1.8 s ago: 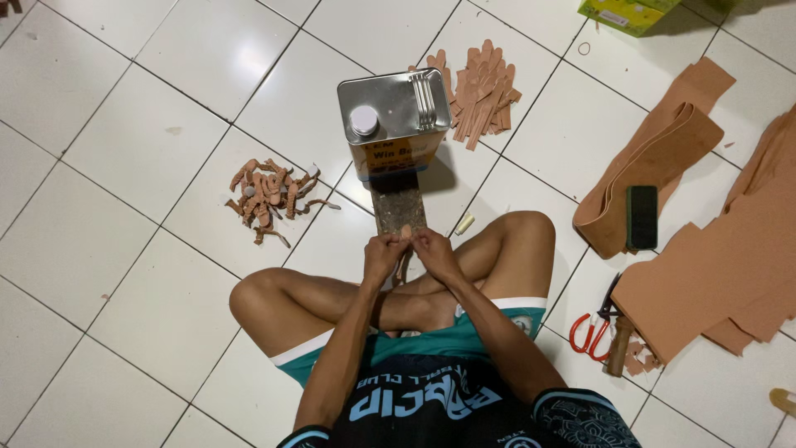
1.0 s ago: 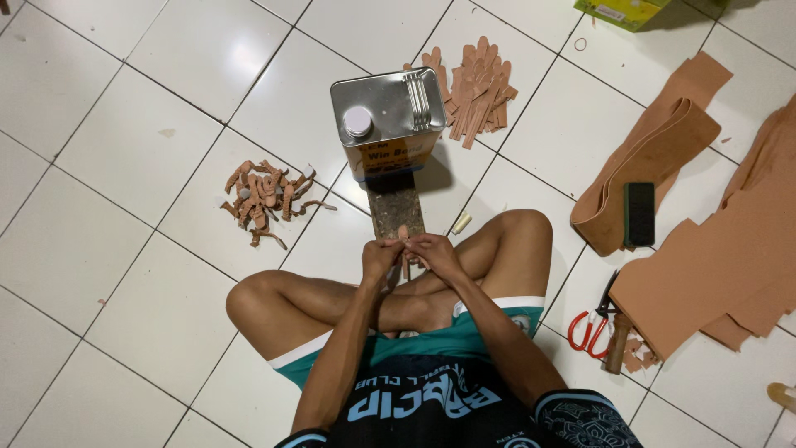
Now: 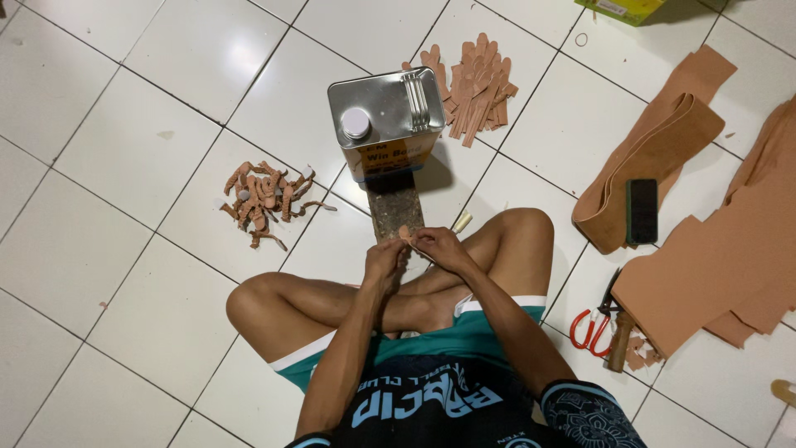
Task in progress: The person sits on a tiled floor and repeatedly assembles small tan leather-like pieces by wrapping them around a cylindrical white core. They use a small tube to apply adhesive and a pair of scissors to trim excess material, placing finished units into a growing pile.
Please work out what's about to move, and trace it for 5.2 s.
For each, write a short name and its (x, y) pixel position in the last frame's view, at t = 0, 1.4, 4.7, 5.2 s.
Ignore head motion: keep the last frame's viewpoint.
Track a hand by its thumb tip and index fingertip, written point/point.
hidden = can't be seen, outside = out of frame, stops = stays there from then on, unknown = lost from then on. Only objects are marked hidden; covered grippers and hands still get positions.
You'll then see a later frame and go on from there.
left hand: (404, 240)/(408, 243) (406, 238)/(410, 242) (509, 72)/(502, 84) (521, 64)/(512, 77)

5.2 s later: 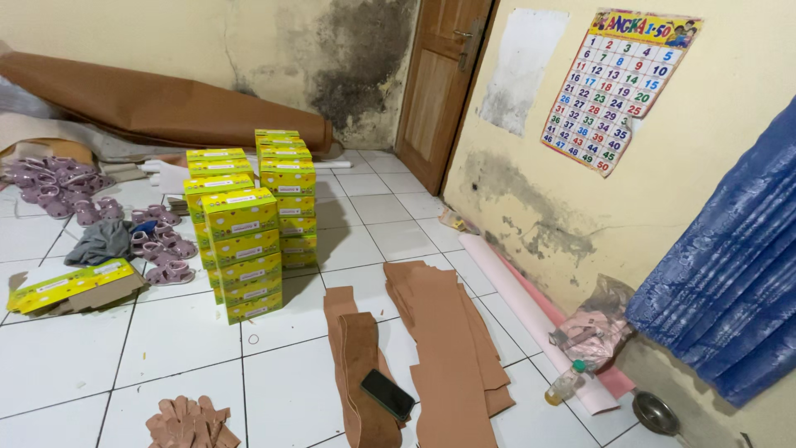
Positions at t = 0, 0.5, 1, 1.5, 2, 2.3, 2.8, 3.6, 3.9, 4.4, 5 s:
left hand: (209, 399)/(211, 411) outside outside outside outside outside outside outside outside outside outside

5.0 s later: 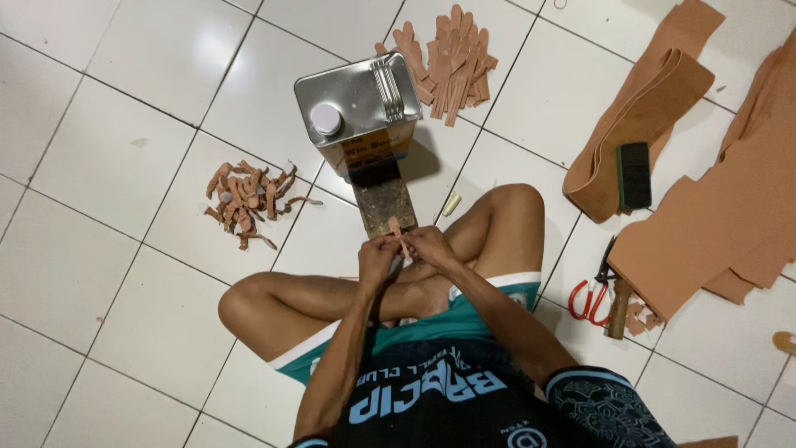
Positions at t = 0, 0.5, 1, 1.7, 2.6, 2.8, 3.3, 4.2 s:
right hand: (400, 235)/(401, 246) (404, 226)/(404, 229) (402, 238)/(399, 234) (402, 235)/(404, 231) (402, 233)/(404, 236) stops

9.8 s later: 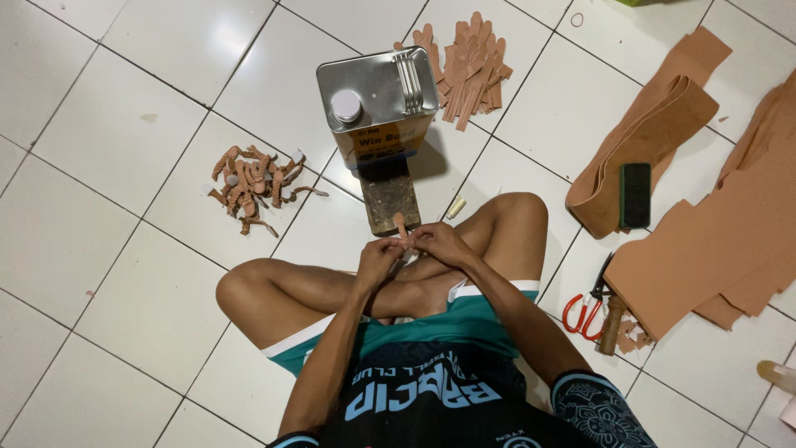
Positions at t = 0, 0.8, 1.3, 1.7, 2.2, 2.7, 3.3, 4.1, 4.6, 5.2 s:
left hand: (403, 246)/(404, 245) (405, 248)/(410, 246) (397, 244)/(400, 243) (403, 243)/(400, 244) (404, 246)/(408, 249) (404, 248)/(402, 238) (404, 250)/(405, 249) (404, 253)/(408, 251) (398, 251)/(399, 250) (394, 233)/(388, 230)
right hand: (410, 242)/(410, 243) (411, 245)/(411, 249) (413, 244)/(413, 242) (411, 247)/(414, 244) (414, 245)/(413, 246) (414, 246)/(413, 246) (414, 245)/(411, 245) (410, 249)/(409, 254) (401, 224)/(403, 229) (412, 211)/(409, 211)

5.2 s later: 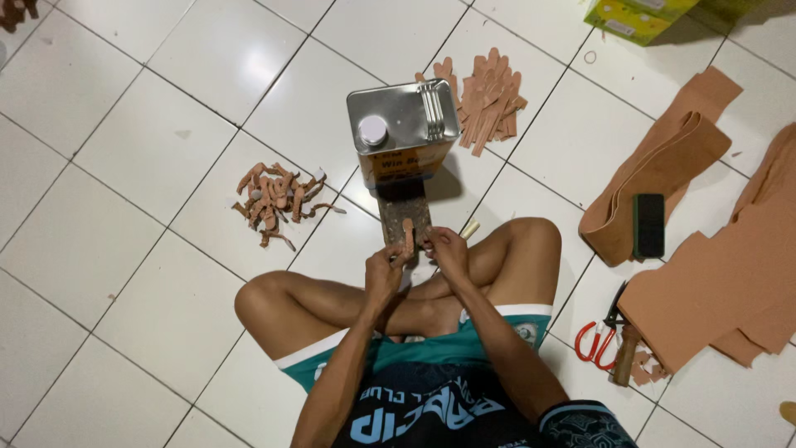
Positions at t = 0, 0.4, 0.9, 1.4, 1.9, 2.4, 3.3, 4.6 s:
small tan leather strip: (409, 239) (415, 231) (429, 274) (412, 302) (413, 264) (431, 240) (427, 238) (436, 263)
small cream glue tube: (470, 229) (470, 229) (470, 229) (470, 229) (465, 226) (479, 246) (464, 254) (478, 250)
left hand: (408, 252)/(402, 249) (421, 253)/(424, 259) (428, 281)/(431, 274) (419, 304)/(418, 306) (423, 269)/(424, 266) (437, 242)/(437, 237) (426, 237)/(424, 235) (433, 251)/(434, 244)
right hand: (426, 231)/(423, 231) (433, 248)/(424, 245) (439, 270)/(445, 265) (452, 261)/(449, 253) (466, 221)/(459, 216) (469, 247)/(464, 240) (442, 248)/(442, 243) (449, 248)/(443, 245)

